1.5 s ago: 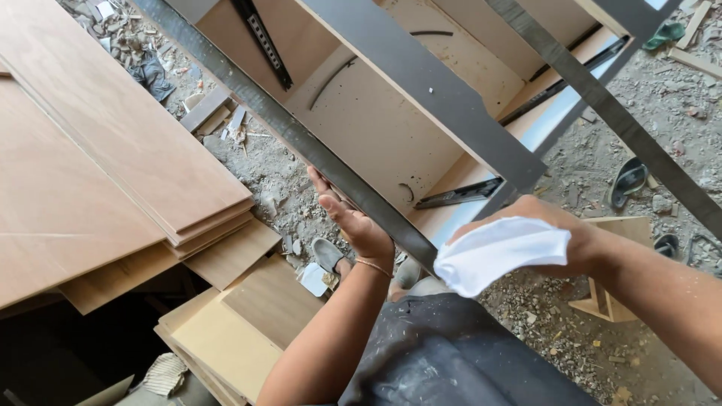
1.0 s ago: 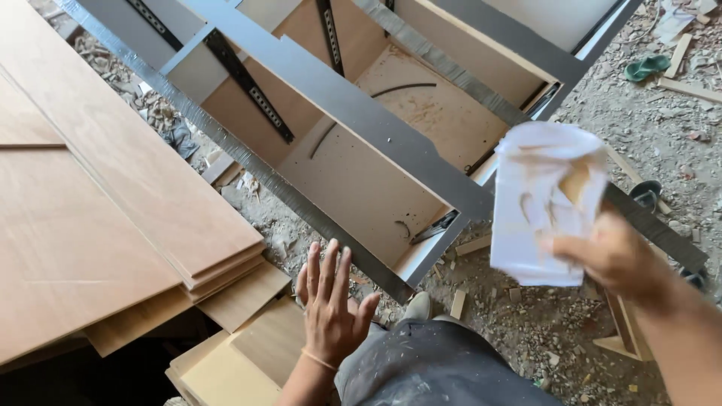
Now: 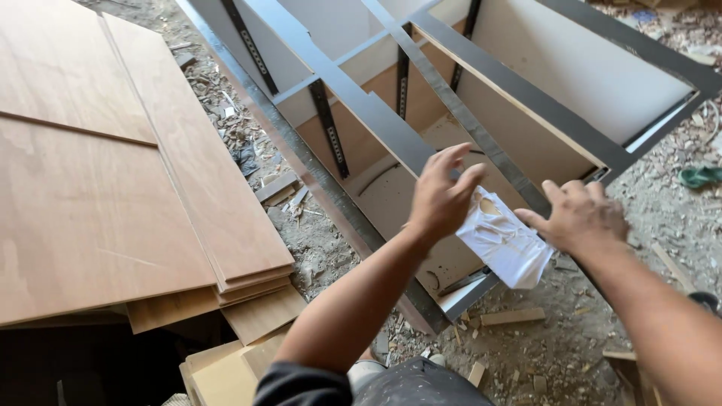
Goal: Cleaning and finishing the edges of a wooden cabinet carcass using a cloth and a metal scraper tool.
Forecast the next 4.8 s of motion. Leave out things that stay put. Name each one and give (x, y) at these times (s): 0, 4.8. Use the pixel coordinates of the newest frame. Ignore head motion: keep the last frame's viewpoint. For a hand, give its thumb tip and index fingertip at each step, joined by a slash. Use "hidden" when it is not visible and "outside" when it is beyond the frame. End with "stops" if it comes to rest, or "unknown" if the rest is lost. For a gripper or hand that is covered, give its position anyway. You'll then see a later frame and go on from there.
long wood-grain edge strip with dark backing: (434, 81) (278, 28)
left hand: (482, 170)/(466, 146) outside

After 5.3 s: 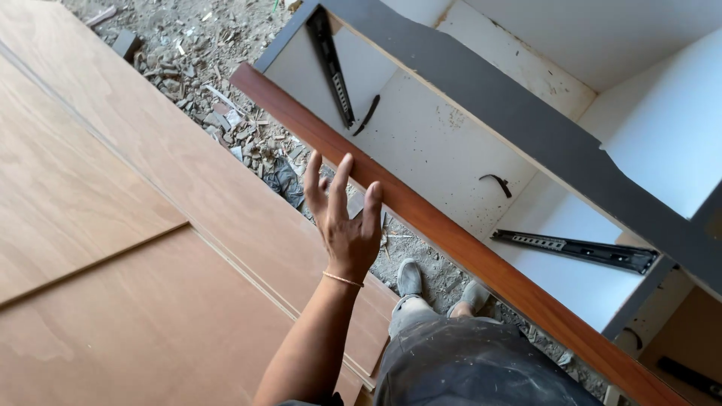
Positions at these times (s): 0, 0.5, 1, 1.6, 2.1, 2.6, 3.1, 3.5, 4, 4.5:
long wood-grain edge strip with dark backing: (496, 276) (552, 339) (586, 336) (631, 387) (628, 357) outside outside outside outside outside
left hand: (373, 185)/(344, 156) (477, 285)/(486, 248) (532, 301)/(549, 281) (587, 373)/(630, 370) outside outside outside outside outside outside

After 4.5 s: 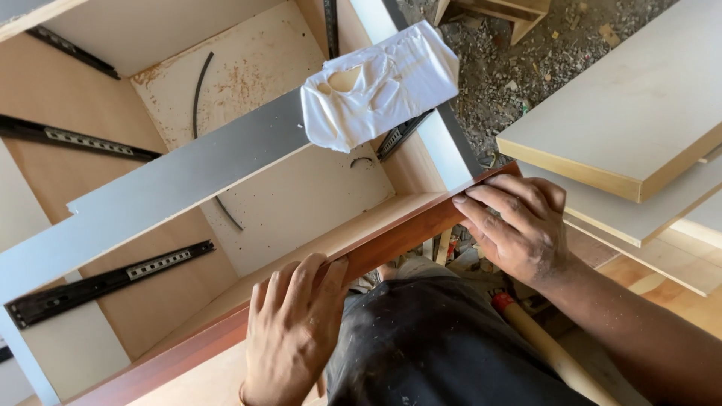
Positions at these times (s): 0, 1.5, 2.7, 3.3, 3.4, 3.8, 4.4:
long wood-grain edge strip with dark backing: (231, 329) (208, 349) (222, 319) (169, 343) (167, 342) (169, 336) (152, 349)
left hand: (348, 293)/(340, 261) (245, 347)/(214, 341) outside outside outside outside outside
right hand: (460, 217)/(460, 199) (377, 288)/(354, 270) (230, 380)/(205, 370) outside outside outside outside

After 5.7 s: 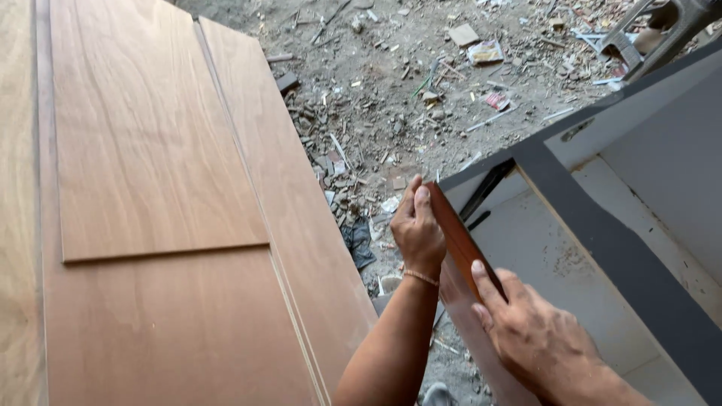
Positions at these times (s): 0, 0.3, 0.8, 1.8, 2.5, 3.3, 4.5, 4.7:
long wood-grain edge strip with dark backing: (472, 259) (474, 245) (467, 258) outside stops
left hand: (421, 189)/(418, 177) (429, 185)/(420, 171) (424, 184)/(420, 174) (526, 306)/(510, 255) outside outside outside outside
right hand: (479, 311)/(478, 261) (487, 301)/(487, 254) (481, 306)/(481, 261) outside outside outside outside outside

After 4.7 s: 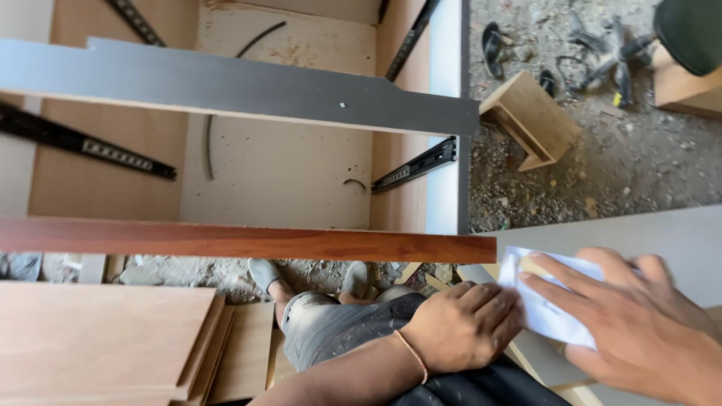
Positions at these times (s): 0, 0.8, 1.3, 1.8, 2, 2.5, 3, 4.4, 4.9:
white cloth-wrapped block: (553, 295) (478, 277) (399, 265) (284, 252) (262, 252) (199, 239) (163, 219) outside outside
left hand: (504, 326)/(511, 304) (400, 334)/(397, 314) (291, 320)/(286, 295) (149, 314)/(131, 284) (100, 310)/(82, 283) (34, 296)/(16, 272) outside outside outside
right hand: (589, 347)/(530, 276) (506, 341)/(445, 262) (427, 330)/(365, 255) (291, 317)/(223, 247) (274, 314)/(219, 244) (201, 299)/(141, 233) (165, 270)/(130, 213) outside outside

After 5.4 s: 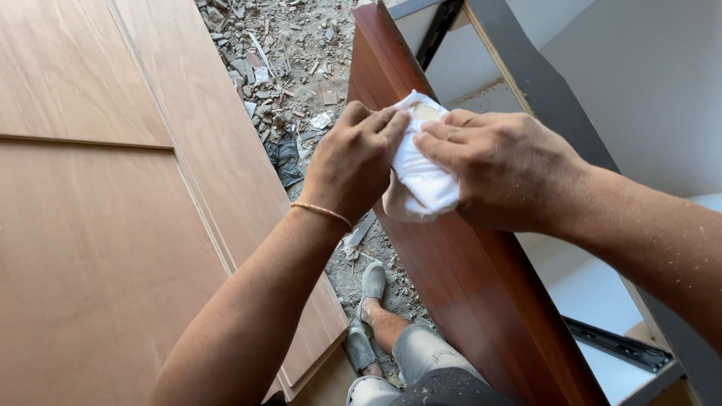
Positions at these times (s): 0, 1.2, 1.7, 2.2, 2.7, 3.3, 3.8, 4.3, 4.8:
white cloth-wrapped block: (422, 158) (362, 43) (351, 39) (368, 56) (432, 146) (525, 357) outside outside outside
left hand: (388, 141)/(403, 114) (345, 38)/(350, 48) (335, 37)/(349, 36) (354, 67)/(358, 66) (408, 139)/(413, 145) (496, 328)/(512, 320) outside outside outside

